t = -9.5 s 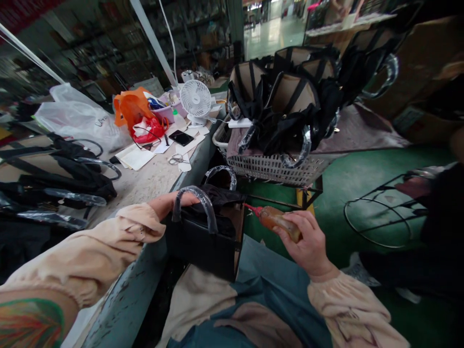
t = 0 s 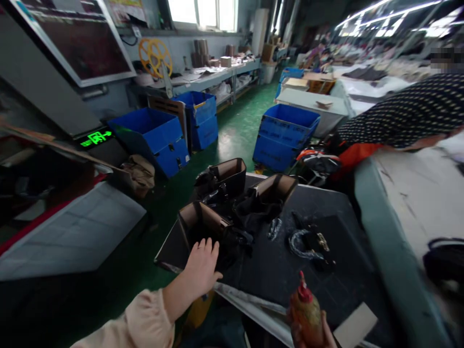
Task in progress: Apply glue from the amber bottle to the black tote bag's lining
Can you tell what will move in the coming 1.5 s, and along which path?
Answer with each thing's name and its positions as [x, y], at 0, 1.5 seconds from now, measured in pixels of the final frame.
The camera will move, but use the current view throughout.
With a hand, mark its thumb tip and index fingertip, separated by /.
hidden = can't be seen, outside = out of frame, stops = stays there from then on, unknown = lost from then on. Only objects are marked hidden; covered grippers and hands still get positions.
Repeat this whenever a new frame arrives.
black and tan tote bag: [207, 237] [200, 244]
amber glue bottle with red nozzle: [307, 315] [310, 258]
right hand: [321, 313]/[303, 303] [318, 259]/[312, 253]

